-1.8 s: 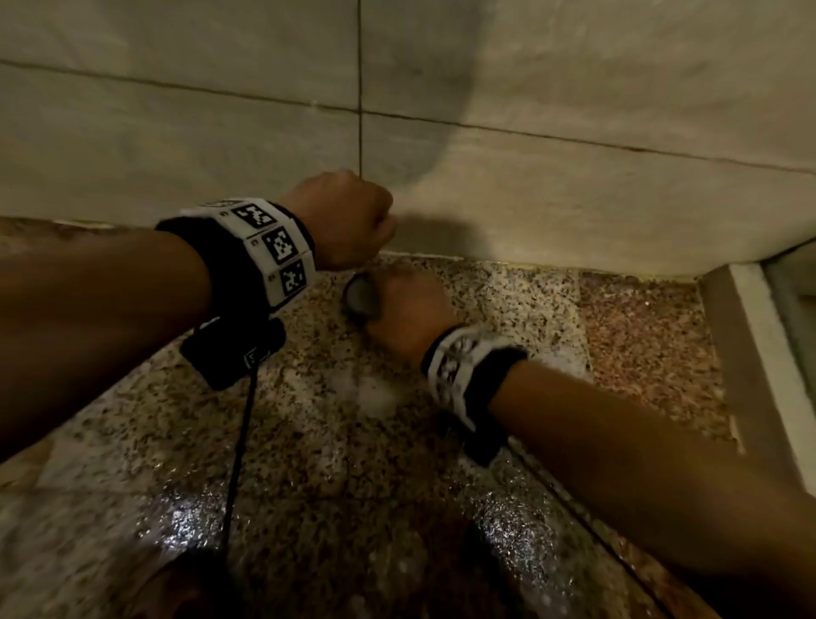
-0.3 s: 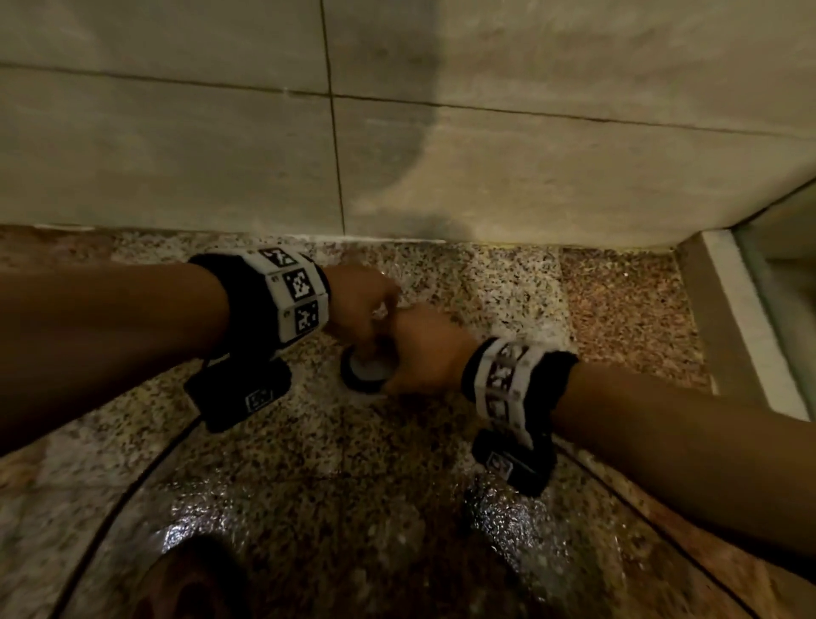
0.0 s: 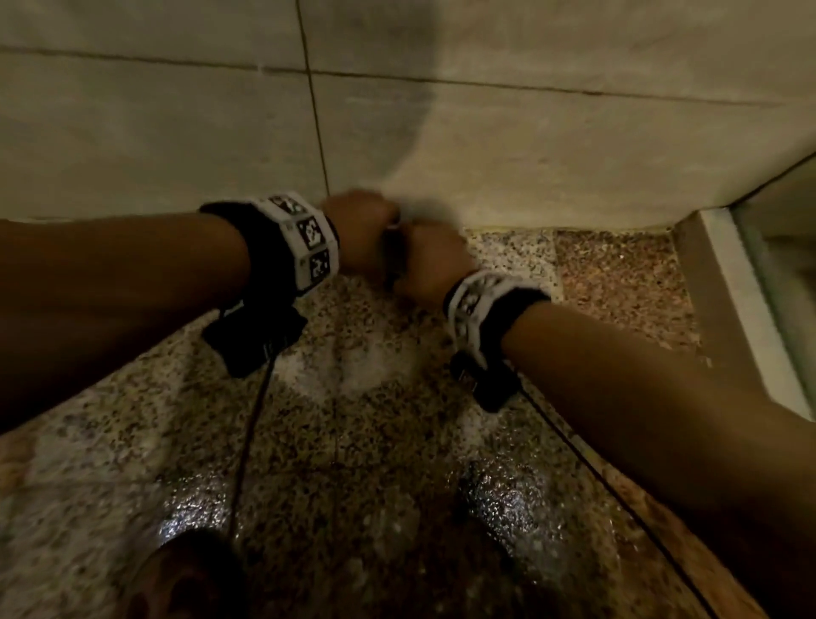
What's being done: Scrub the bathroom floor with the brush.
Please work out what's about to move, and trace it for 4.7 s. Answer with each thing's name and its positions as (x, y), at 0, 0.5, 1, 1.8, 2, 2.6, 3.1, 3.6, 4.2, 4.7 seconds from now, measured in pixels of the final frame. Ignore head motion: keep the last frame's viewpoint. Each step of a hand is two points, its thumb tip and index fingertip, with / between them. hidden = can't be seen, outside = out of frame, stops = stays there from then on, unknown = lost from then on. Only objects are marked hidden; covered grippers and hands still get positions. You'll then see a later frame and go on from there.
grey and black scrub brush: (396, 253) (451, 254) (446, 277) (493, 264) (561, 279) (496, 337) (500, 318) (499, 337) (538, 352) (593, 364)
left hand: (402, 266)/(382, 247) (430, 259)/(425, 216) (411, 241)/(411, 210) (452, 259)/(464, 232) (438, 242)/(451, 222) (482, 271)/(501, 250) (502, 270)/(512, 247) (521, 293)/(525, 276) (588, 297)/(597, 284) (610, 338)/(616, 325)
right hand: (386, 280)/(396, 267) (446, 274)/(455, 238) (445, 306)/(457, 258) (480, 281)/(503, 253) (544, 294)/(579, 254) (498, 355)/(516, 305) (497, 337)/(523, 283) (493, 355)/(518, 309) (529, 372)/(564, 344) (573, 376)/(611, 360)

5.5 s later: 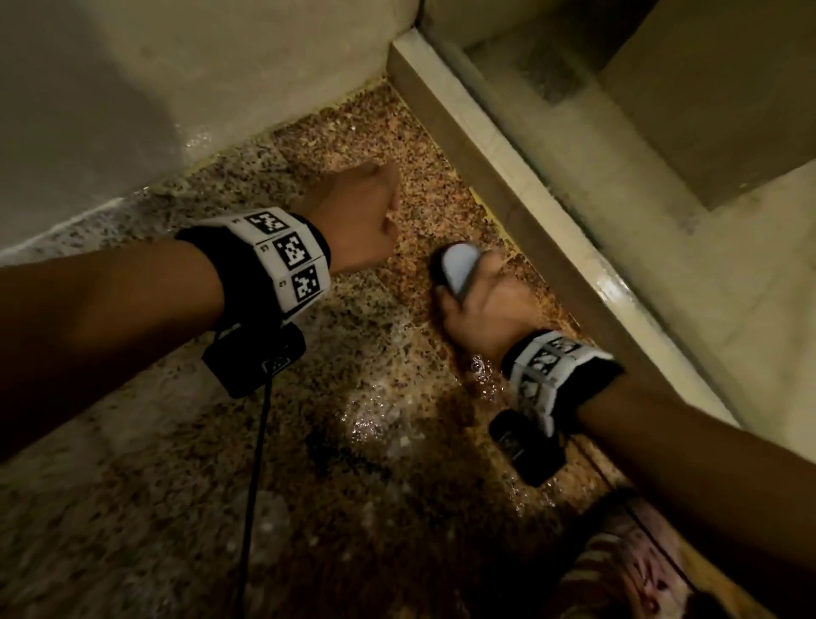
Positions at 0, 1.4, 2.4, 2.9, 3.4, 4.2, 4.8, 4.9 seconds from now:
grey and black scrub brush: (459, 272) (324, 219) (265, 192) (256, 217) (38, 398) outside outside (108, 308)
left hand: (392, 217)/(395, 201) (273, 181)/(273, 158) outside outside outside outside outside outside
right hand: (441, 290)/(486, 256) (301, 246)/(343, 210) (237, 202)/(288, 171) (224, 232)/(278, 182) (14, 433)/(60, 407) outside outside (81, 348)/(121, 248)

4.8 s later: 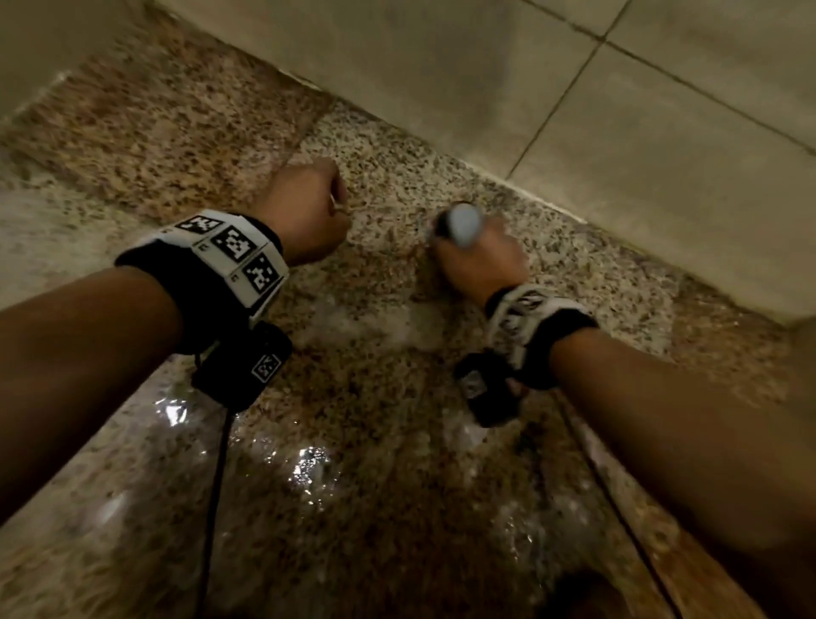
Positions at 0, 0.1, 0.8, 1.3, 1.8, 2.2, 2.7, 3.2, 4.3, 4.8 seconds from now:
grey and black scrub brush: (462, 228) (558, 257) (562, 284) (290, 299) (608, 330) (534, 349) (543, 313) (616, 295) (797, 369) (788, 483)
left hand: (343, 201)/(342, 196) (363, 209)/(364, 205) (411, 244)/(408, 238) (350, 205)/(348, 194) (471, 270)/(473, 262) (481, 283)/(478, 271) (425, 237)/(426, 227) (527, 218)/(513, 217) unknown
right hand: (444, 229)/(468, 224) (536, 259)/(595, 245) (537, 281)/(592, 256) (269, 311)/(285, 299) (583, 323)/(624, 310) (518, 350)/(548, 329) (517, 315)/(559, 294) (597, 290)/(649, 271) (790, 363)/(800, 369) (780, 457)/(804, 491)

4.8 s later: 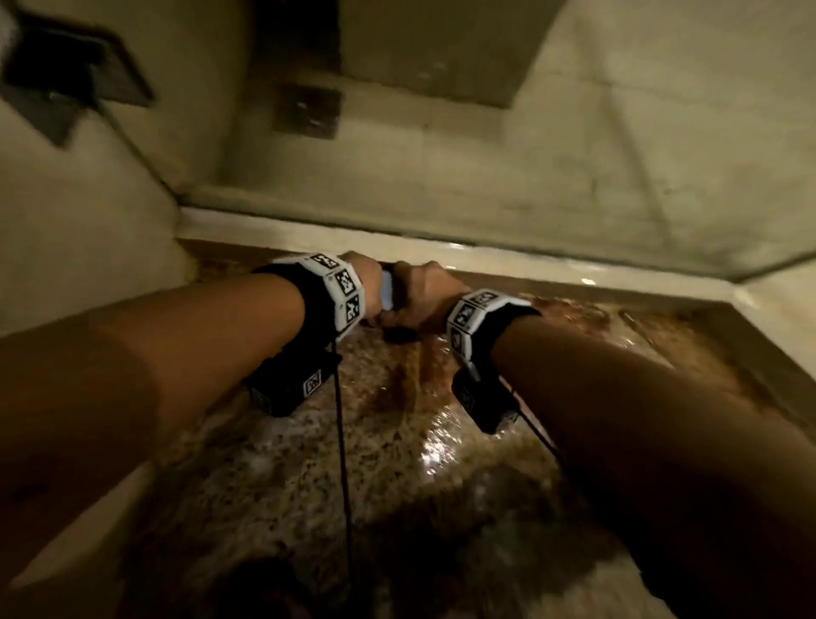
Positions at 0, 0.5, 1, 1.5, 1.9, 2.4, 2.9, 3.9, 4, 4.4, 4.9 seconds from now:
grey and black scrub brush: (389, 291) (503, 309) (503, 303) (574, 311) (501, 307) (468, 325) (470, 390) (493, 337) (499, 374) (516, 372) (547, 373)
left hand: (296, 268)/(338, 261) (519, 362)/(498, 344) (514, 315)/(483, 326) (563, 314)/(548, 319) (489, 299)/(480, 306) (469, 326)/(445, 313) (458, 420)/(468, 373) (490, 363)/(487, 326) (490, 399)/(483, 365) (504, 394)/(499, 362) (539, 401)/(529, 365)
right hand: (376, 319)/(390, 276) (496, 319)/(503, 300) (513, 308)/(511, 293) (565, 310)/(586, 318) (501, 305)/(514, 315) (478, 316)/(481, 325) (477, 415)/(470, 368) (488, 358)/(493, 322) (499, 391)/(500, 355) (523, 389)/(518, 363) (552, 396)/(547, 365)

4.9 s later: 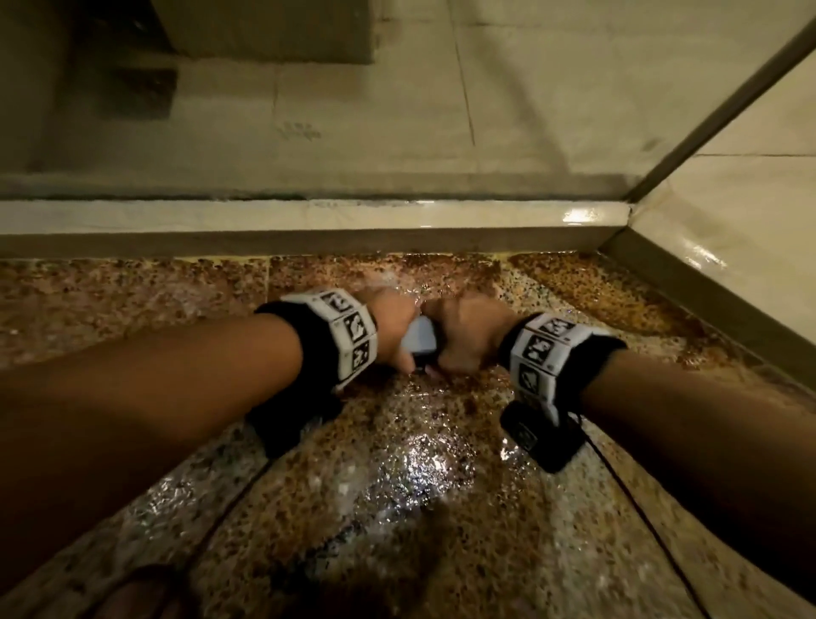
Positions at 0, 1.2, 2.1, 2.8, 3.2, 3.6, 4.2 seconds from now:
grey and black scrub brush: (421, 337) (494, 305) (493, 323) (404, 264) (315, 272) (321, 261) (310, 317)
left hand: (410, 370)/(405, 331) (483, 327)/(484, 295) (482, 343)/(498, 292) (401, 281)/(384, 249) (316, 293)/(298, 282) (324, 285)/(300, 248) (317, 343)/(305, 308)
right hand: (424, 361)/(424, 329) (490, 334)/(497, 297) (490, 345)/(491, 291) (407, 284)/(425, 241) (328, 281)/(335, 252) (333, 286)/(345, 241) (314, 339)/(320, 297)

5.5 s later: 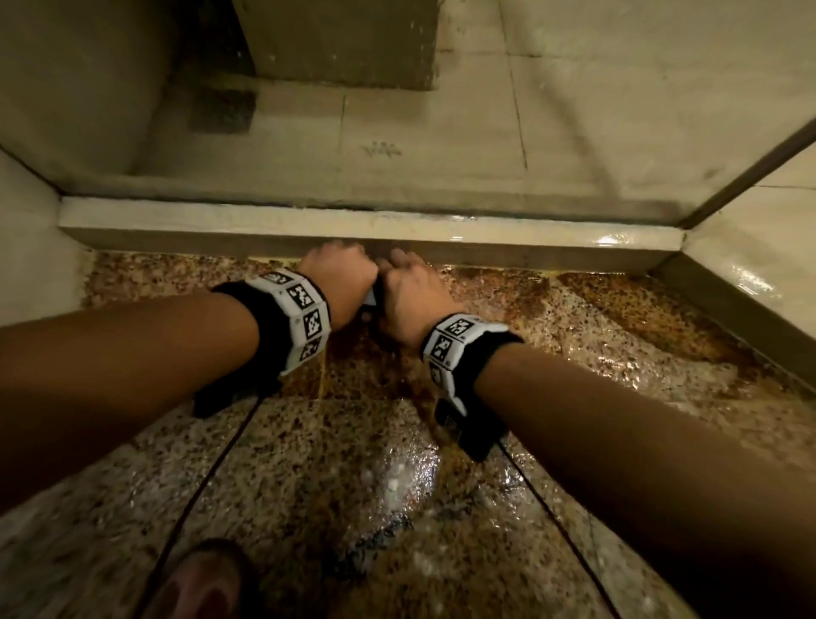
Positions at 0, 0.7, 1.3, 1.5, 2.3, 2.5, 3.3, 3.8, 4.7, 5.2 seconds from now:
grey and black scrub brush: (374, 294) (412, 290) (399, 284) (371, 444) (408, 388) (453, 278) (450, 274) (432, 275) (486, 375) (500, 427)
left hand: (368, 303)/(359, 281) (392, 301)/(378, 266) (361, 291)/(353, 289) (358, 295)/(351, 302) (389, 309)/(378, 319) (397, 297)/(388, 304) (391, 279)/(383, 272) (391, 265)/(383, 263) (474, 282)/(469, 279) (470, 301)/(465, 301)
right hand: (366, 316)/(377, 278) (414, 317)/(417, 268) (396, 306)/(412, 249) (370, 464)/(374, 421) (403, 413)/(416, 376) (449, 300)/(467, 261) (448, 298)/(461, 242) (435, 300)/(451, 258) (479, 399)/(487, 356) (504, 447)/(506, 409)

